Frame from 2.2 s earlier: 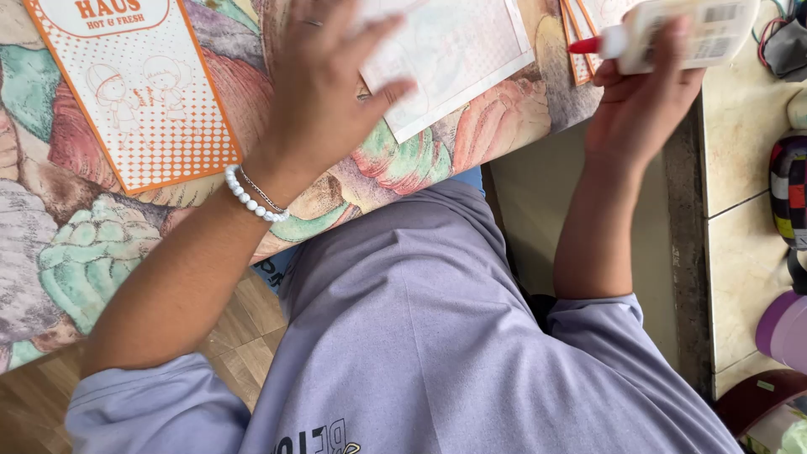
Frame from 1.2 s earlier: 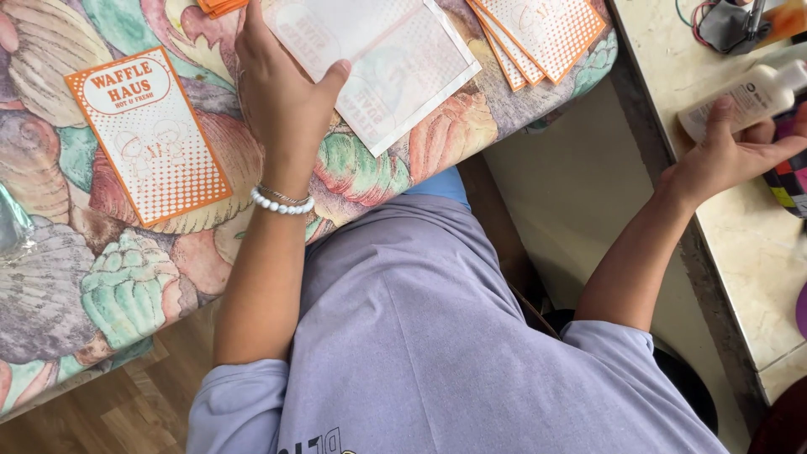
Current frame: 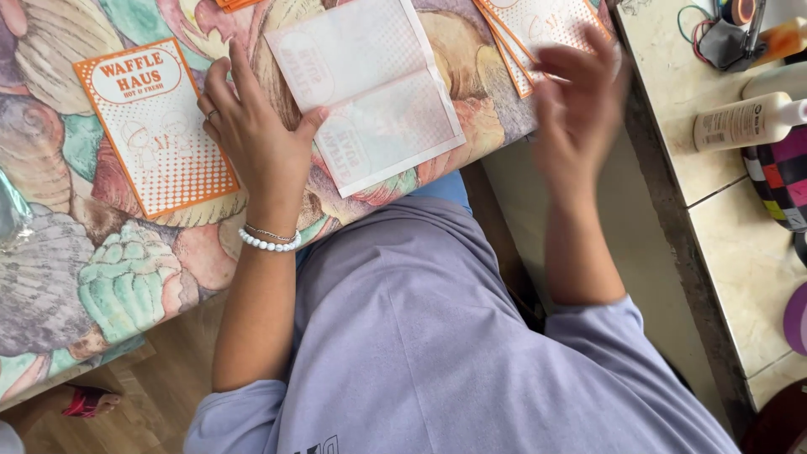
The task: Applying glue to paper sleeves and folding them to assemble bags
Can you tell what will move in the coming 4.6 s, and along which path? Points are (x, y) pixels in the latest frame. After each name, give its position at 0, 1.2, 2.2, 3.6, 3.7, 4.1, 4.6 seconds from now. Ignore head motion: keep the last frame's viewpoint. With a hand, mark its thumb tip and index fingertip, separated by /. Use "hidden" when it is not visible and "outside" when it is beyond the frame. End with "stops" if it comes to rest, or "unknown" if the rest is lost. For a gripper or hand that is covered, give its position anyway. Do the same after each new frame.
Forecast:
orange and white Waffle Haus paper sleeve: (364, 96) (394, 139) (411, 140) (378, 148) (372, 153) (366, 110) (406, 115)
left hand: (324, 112)/(230, 42) (365, 90)/(362, 61) (375, 149)/(359, 100) (344, 139)/(349, 135) (334, 136)/(336, 133) (361, 109)/(359, 102) (340, 131)/(319, 120)
right hand: (544, 78)/(582, 32) (531, 97)/(495, 55) (450, 117)/(562, 30) (405, 105)/(402, 110) (418, 91)/(426, 99) (365, 119)/(375, 94) (445, 99)/(503, 18)

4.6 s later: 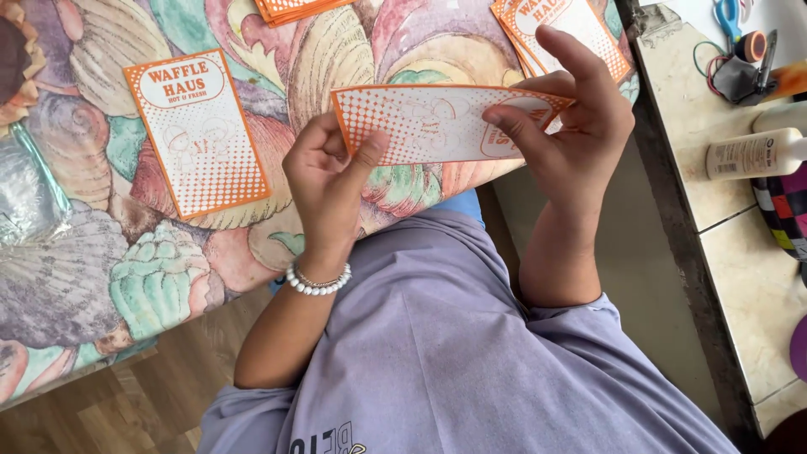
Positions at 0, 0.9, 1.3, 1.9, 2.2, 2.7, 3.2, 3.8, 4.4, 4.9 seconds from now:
orange and white Waffle Haus paper sleeve: (448, 124) (466, 130) (467, 138) (457, 134) (435, 110) (422, 121) (431, 118) (510, 131) (568, 40) (568, 46)
orange and white Waffle Haus paper sleeve: (198, 134) (198, 134) (198, 134) (198, 134) (198, 134) (198, 134) (198, 134) (198, 134) (241, 113) (314, 96)
left hand: (383, 136)/(362, 124) (365, 122)/(369, 117) (364, 118)/(366, 114) (354, 114)/(354, 110) (372, 139)/(365, 87) (404, 161)/(380, 99) (392, 150)/(364, 82) (379, 183)/(319, 131) (287, 146)/(174, 116) (253, 157)/(262, 150)
right hand: (485, 110)/(549, 37) (549, 77)/(629, 23) (551, 83)/(643, 17) (534, 70)/(615, 11) (480, 56)/(488, 32) (388, 123)/(378, 85) (483, 93)/(483, 64) (536, 150)/(583, 75) (519, 56)/(553, 14) (343, 188)/(330, 177)

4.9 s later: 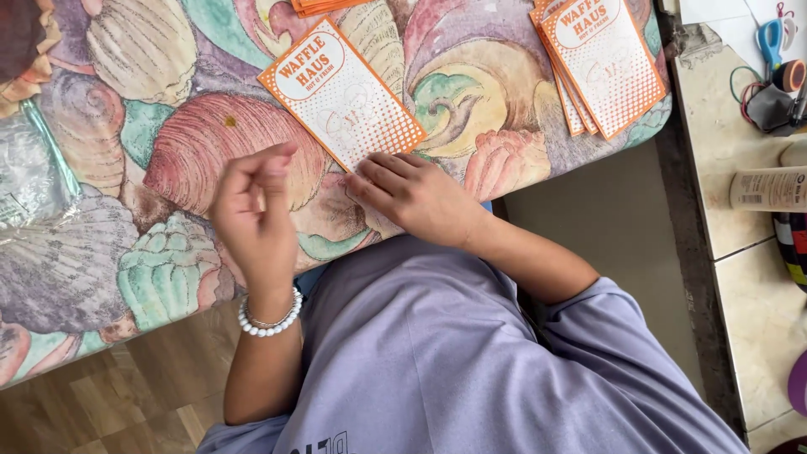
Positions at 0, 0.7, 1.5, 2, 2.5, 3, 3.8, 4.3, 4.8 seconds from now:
white glue bottle with red tip: (770, 189) (770, 189) (770, 189) (770, 189) (770, 189) (770, 189) (741, 153) (591, 123) (509, 135)
orange and white Waffle Haus paper sleeve: (342, 97) (337, 89) (339, 78) (346, 86) (399, 80) (413, 84) (419, 74) stops
left hand: (276, 159)/(285, 151) (275, 183)/(294, 189) (322, 81)/(286, 112) (348, 100)/(328, 81) (364, 141)/(388, 108) (398, 149)/(418, 98) (391, 133)/(401, 86) (390, 143)/(404, 95) (388, 159)/(402, 96)
right hand: (362, 193)/(351, 181) (374, 158)/(375, 116) (380, 142)/(379, 112) (402, 115)/(407, 91) (526, 103)/(538, 87) (743, 204)/outside (695, 166)/(724, 155) (564, 152)/(623, 125) (499, 144)/(516, 115)

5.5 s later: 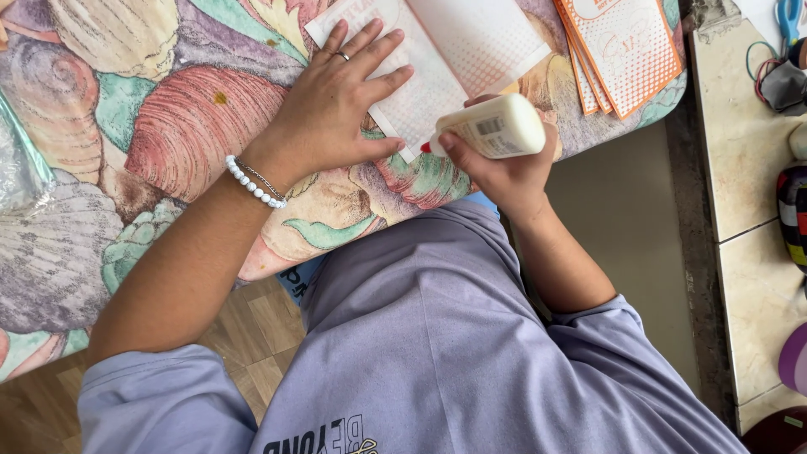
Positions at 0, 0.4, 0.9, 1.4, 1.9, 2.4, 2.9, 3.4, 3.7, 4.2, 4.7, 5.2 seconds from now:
white glue bottle with red tip: (489, 129) (515, 108) (521, 104) (531, 93) (525, 100) (523, 102) (530, 97) (542, 89) (568, 82) (598, 64) (610, 68) (535, 88)
orange and white Waffle Haus paper sleeve: (431, 45) (430, 45) (431, 46) (431, 45) (432, 46) (430, 45) (430, 44) (423, 40) (417, 46) (430, 36) (418, 33) (414, 24)
left hand: (400, 146)/(411, 71) (399, 153)/(411, 72) (398, 153)/(410, 72) (398, 153)/(411, 74) (397, 153)/(411, 73) (397, 154)/(409, 72) (397, 153)/(410, 73) (400, 152)/(410, 70) (405, 154)/(404, 78) (415, 113)/(412, 85) (414, 114)/(420, 84) (391, 120)/(405, 90)
right hand: (444, 138)/(475, 113) (469, 110)/(494, 113) (478, 101)/(503, 106) (488, 89)/(512, 97) (484, 96)/(505, 101) (481, 101)/(504, 105) (486, 93)/(509, 99) (501, 81)/(532, 86) (537, 69)/(577, 58) (595, 44)/(608, 50) (591, 52)/(628, 51) (503, 88)/(525, 74)

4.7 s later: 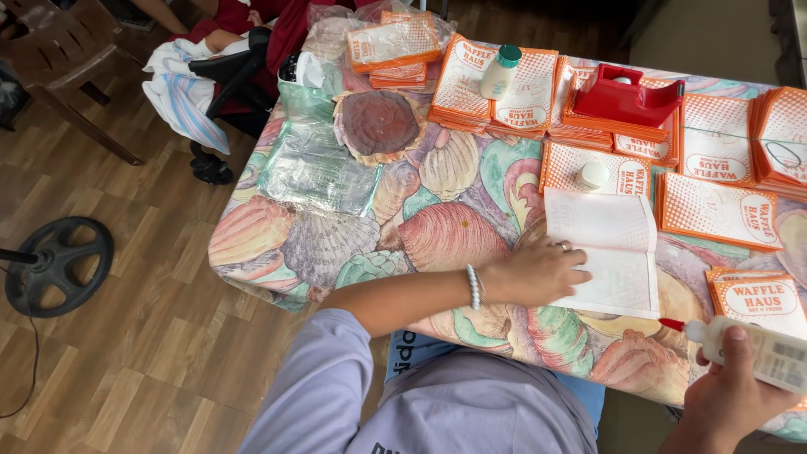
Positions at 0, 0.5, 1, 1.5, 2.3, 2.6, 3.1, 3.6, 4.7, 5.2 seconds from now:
white glue bottle with red tip: (757, 353) (679, 327) (623, 310) (622, 302) (639, 304) (683, 311) (730, 319) (735, 317) (765, 352) (780, 354)
orange and white Waffle Haus paper sleeve: (601, 251) (600, 246) (596, 243) (598, 242) (595, 241) (595, 240) (597, 241) (598, 242) (589, 239) (589, 241)
left hand: (574, 295)/(587, 280) (552, 290)/(573, 278) (548, 297)/(569, 280) (550, 296)/(570, 280) (549, 295)/(571, 279) (549, 295)/(571, 279) (549, 293)/(571, 278) (548, 293)/(570, 279) (561, 235)/(540, 176) (556, 240)/(545, 178)
right hand: (740, 330)/(777, 348) (652, 315)/(674, 315) (573, 300)/(602, 297) (582, 296)/(601, 292) (599, 293)/(620, 292) (651, 301)/(670, 304) (690, 299)/(710, 305) (696, 299)/(718, 306) (723, 332)/(778, 348) (762, 341)/outside

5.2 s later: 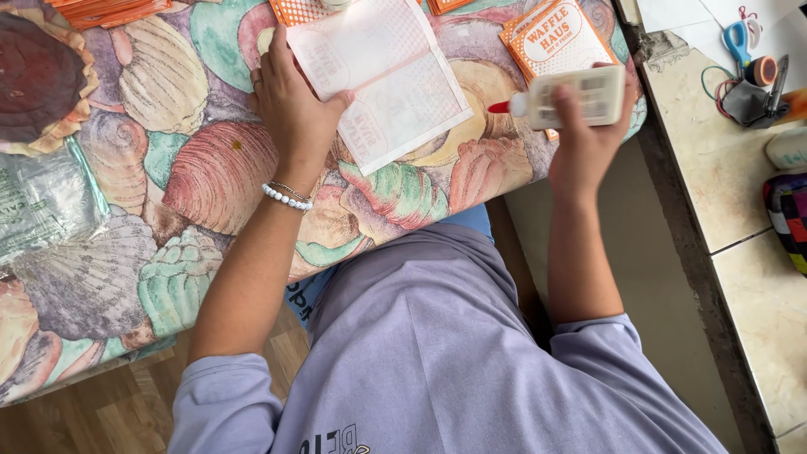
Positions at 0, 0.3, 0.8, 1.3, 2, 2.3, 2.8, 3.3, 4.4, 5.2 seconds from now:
white glue bottle with red tip: (570, 98) (686, 120) (761, 172) (765, 166) (718, 172) stops
orange and white Waffle Haus paper sleeve: (380, 77) (381, 76) (398, 122) (399, 127) (393, 170) (382, 157) (362, 177) (363, 160) (390, 134) (406, 155)
left hand: (352, 97)/(281, 29) (328, 87)/(259, 17) (323, 164)/(352, 91) (380, 124)/(354, 57) (363, 182)/(348, 136) (345, 140)/(337, 132) (330, 155)/(331, 149) (294, 159)/(288, 148) (298, 115)/(296, 116) (375, 191)/(371, 147)
right hand: (560, 89)/(598, 72) (696, 126)/(707, 119) (745, 160)/(799, 168) (734, 158)/(799, 157) (404, 147)/(477, 50) (411, 132)/(491, 35) (397, 136)/(402, 105) (429, 188)/(445, 74) (460, 95)/(506, 36) (422, 113)/(420, 89)

